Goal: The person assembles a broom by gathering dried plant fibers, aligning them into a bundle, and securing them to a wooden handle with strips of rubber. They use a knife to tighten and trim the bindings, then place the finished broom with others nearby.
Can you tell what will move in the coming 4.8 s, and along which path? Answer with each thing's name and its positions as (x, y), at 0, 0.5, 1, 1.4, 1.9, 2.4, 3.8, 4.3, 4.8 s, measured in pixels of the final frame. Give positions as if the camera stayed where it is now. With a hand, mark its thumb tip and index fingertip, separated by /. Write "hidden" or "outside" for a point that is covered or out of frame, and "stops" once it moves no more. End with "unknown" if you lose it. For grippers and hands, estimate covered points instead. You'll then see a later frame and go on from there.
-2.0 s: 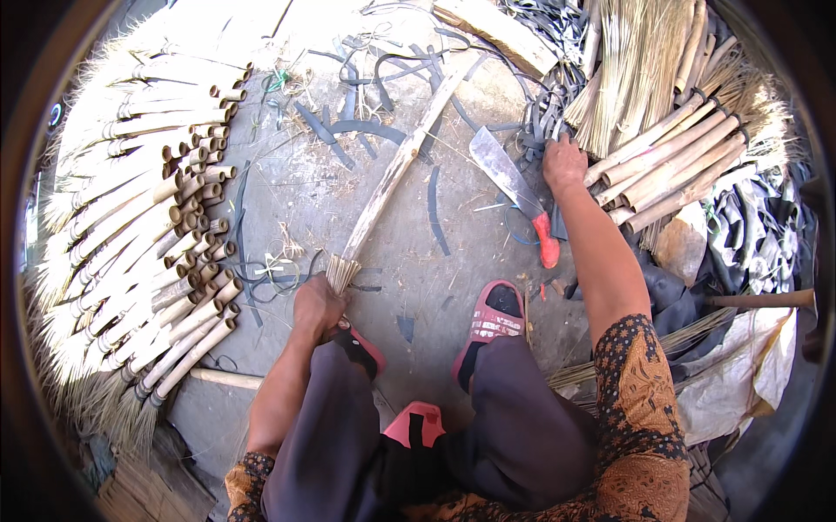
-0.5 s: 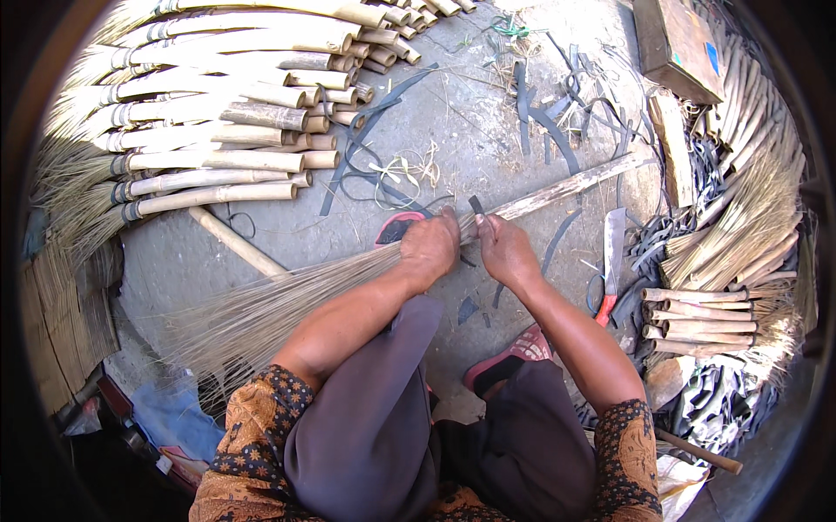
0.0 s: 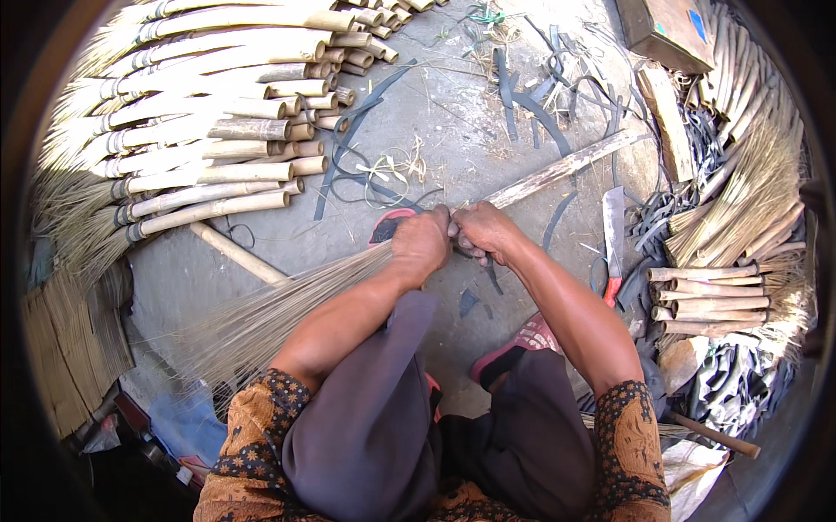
straw broom with bamboo handle: (457, 222) (471, 218) (492, 248) (468, 224) (473, 228) (483, 221) (472, 211) (468, 202) (495, 223)
dark rubber strip: (456, 231) (467, 244) (473, 256) (456, 219) (468, 231) (471, 233) (464, 223) (461, 219) (472, 240)
left hand: (440, 234)/(434, 218) (453, 252)/(445, 235) (475, 290)/(477, 271) (450, 248)/(442, 233) (451, 243)/(448, 225) (462, 254)/(459, 233) (458, 232)/(443, 197) (451, 220)/(429, 204) (470, 232)/(461, 235)
right hand: (454, 211)/(452, 234) (488, 281)/(490, 295) (486, 234)/(485, 217) (454, 204)/(461, 216) (475, 229)/(477, 238) (483, 256)/(477, 264) (471, 235)/(468, 252) (474, 245)/(476, 268) (494, 266)/(502, 277)

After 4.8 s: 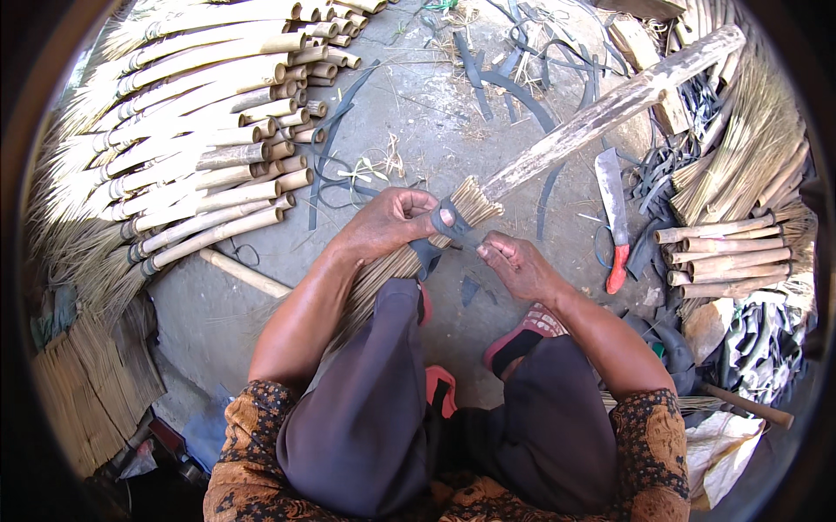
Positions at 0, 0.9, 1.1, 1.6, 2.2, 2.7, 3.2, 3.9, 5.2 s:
straw broom with bamboo handle: (473, 205) (464, 188) (464, 186) (464, 186) (452, 182) (449, 182) (479, 208) (471, 208) (464, 192)
dark rubber strip: (453, 226) (447, 213) (447, 211) (447, 207) (444, 202) (448, 218) (457, 231) (461, 221) (453, 200)
left hand: (445, 218)/(442, 222) (438, 197)/(447, 202) (440, 193)/(451, 200) (438, 194)/(452, 203) (441, 198)/(436, 200) (448, 202)/(426, 203) (456, 225)/(455, 223) (473, 235)/(452, 226) (464, 217)/(445, 208)
right hand: (480, 249)/(492, 259) (470, 249)/(475, 242) (469, 242)/(476, 236) (470, 233)/(472, 221) (460, 224)/(474, 245) (464, 239)/(474, 264) (485, 244)/(484, 253) (491, 225)/(490, 215) (479, 218)/(485, 213)

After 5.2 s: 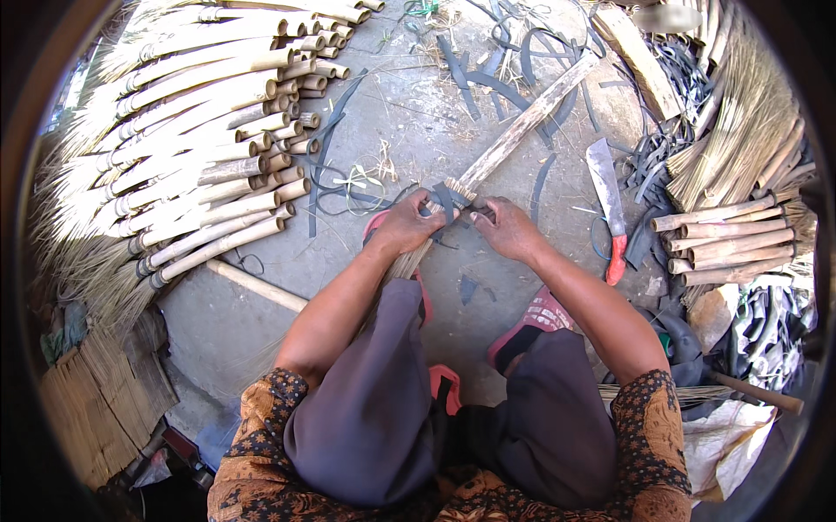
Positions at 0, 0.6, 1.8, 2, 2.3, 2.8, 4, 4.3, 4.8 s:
straw broom with bamboo handle: (457, 192) (452, 198) (449, 197) (452, 196) (452, 195) (457, 194) (453, 199) (486, 254) (467, 215)
dark rubber strip: (447, 201) (453, 203) (458, 240) (467, 249) (477, 208) (453, 203) (462, 229) (469, 261) (453, 216)
left hand: (457, 216)/(440, 209) (454, 228)/(434, 210) (462, 220)/(441, 207) (457, 230)/(435, 204) (450, 227)/(429, 205) (450, 225)/(423, 206) (445, 230)/(439, 212) (464, 291)/(475, 281) (455, 248)/(440, 224)
right hand: (473, 217)/(479, 211) (483, 187)/(477, 190) (446, 303)/(453, 294) (473, 265)/(476, 266) (489, 215)/(479, 219) (476, 223)/(470, 238) (500, 272)/(505, 277) (485, 235)/(495, 229) (457, 194)/(466, 211)

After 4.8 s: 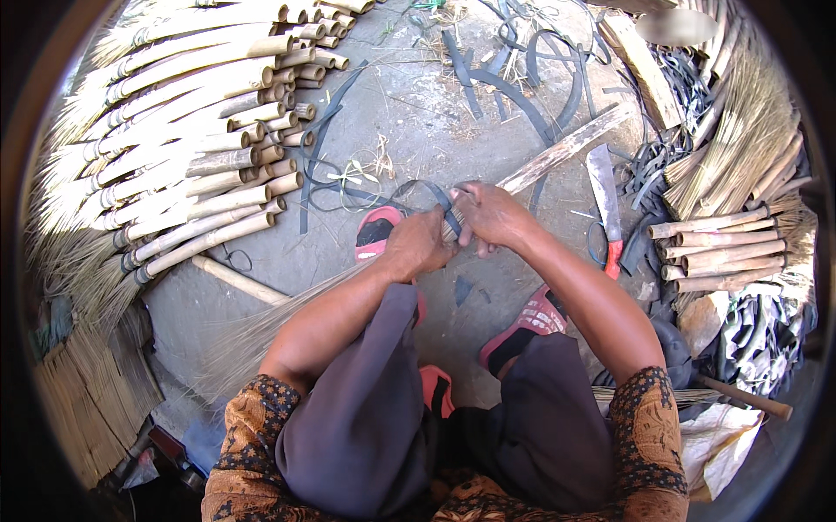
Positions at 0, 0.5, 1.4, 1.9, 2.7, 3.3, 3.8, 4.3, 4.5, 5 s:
straw broom with bamboo handle: (465, 215) (463, 216) (463, 200) (455, 193) (466, 190) (480, 214) (466, 227) (464, 203) (464, 196) (456, 194)
dark rubber strip: (451, 217) (455, 222) (456, 214) (462, 218) (465, 228) (467, 221) (465, 228) (453, 212) (453, 211) (447, 208)
left hand: (452, 249)/(436, 223) (451, 244)/(437, 211) (454, 237)/(432, 205) (441, 226)/(421, 210) (459, 210)/(446, 217) (480, 244)/(460, 233) (469, 248)/(450, 231) (465, 226)/(446, 212) (461, 219)/(445, 203) (452, 217)/(442, 211)
right hand: (457, 194)/(465, 212) (465, 236)/(461, 252) (466, 224)/(467, 242) (491, 255)/(497, 283) (495, 275)/(504, 287) (499, 238)/(504, 229) (474, 211)/(479, 208) (489, 227)/(494, 221) (464, 245)/(469, 242) (455, 235)/(470, 222)

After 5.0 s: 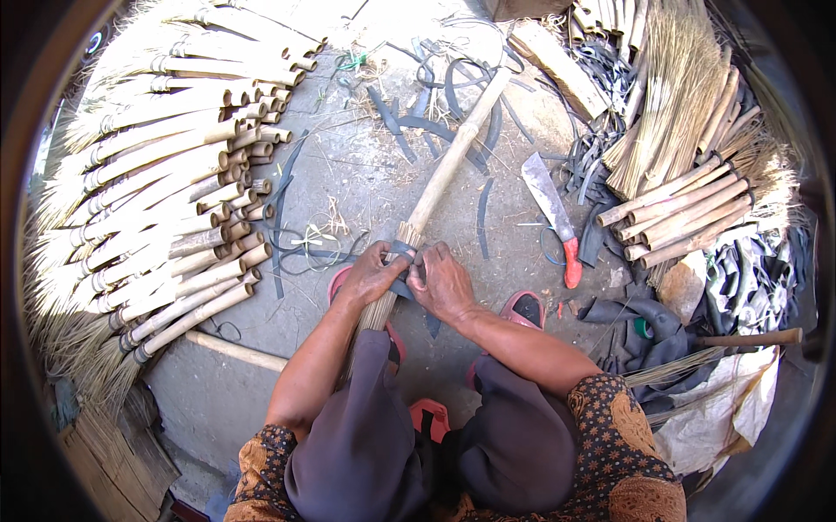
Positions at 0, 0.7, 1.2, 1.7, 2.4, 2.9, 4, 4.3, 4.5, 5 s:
straw broom with bamboo handle: (408, 236) (410, 242) (421, 249) (424, 248) (421, 253) (419, 252) (426, 248) (417, 256) stops
dark rubber strip: (401, 251) (402, 255) (412, 260) (414, 259) (413, 261) (412, 260) (417, 257) (411, 265) stops
large knife with red handle: (555, 215) (555, 215) (553, 214) (532, 244) (454, 262) (452, 268) (458, 261) (453, 274) (477, 250) (453, 274)
left hand: (408, 258)/(399, 255) (411, 271)/(401, 254) (417, 279)/(408, 256) stops
right hand: (412, 273)/(423, 258) (443, 264)/(447, 245) (563, 246)/(571, 234) (528, 265)/(531, 272) (476, 279)/(486, 279) (477, 280)/(486, 282) (480, 283)/(490, 286) (476, 290)/(485, 291) (483, 282)/(492, 285) (470, 295)/(479, 296)

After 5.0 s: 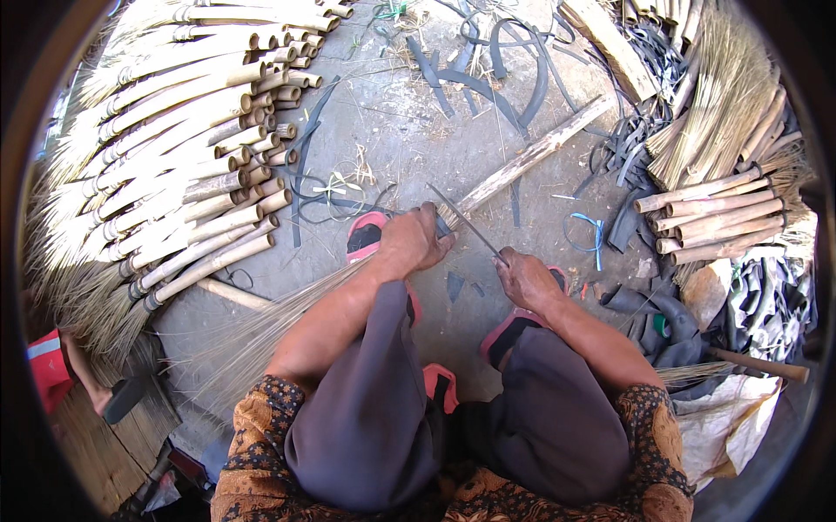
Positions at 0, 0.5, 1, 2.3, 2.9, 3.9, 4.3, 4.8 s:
straw broom with bamboo handle: (449, 217) (458, 216) (451, 215) (443, 213) (437, 208) (442, 202) (435, 206) (441, 211)
dark rubber strip: (440, 226) (445, 224) (438, 225) (434, 222) (430, 219) (433, 209) (427, 214) (433, 222)
large knife with red handle: (482, 238) (503, 226) (497, 222) (480, 240) (476, 226) (482, 226) stops
left hand: (448, 242)/(422, 219) (450, 248)/(432, 231) (447, 244)/(421, 224) (449, 241)/(426, 218) (449, 234)/(414, 210) (439, 224)/(411, 202) (445, 226)/(412, 207) (445, 236)/(416, 214)

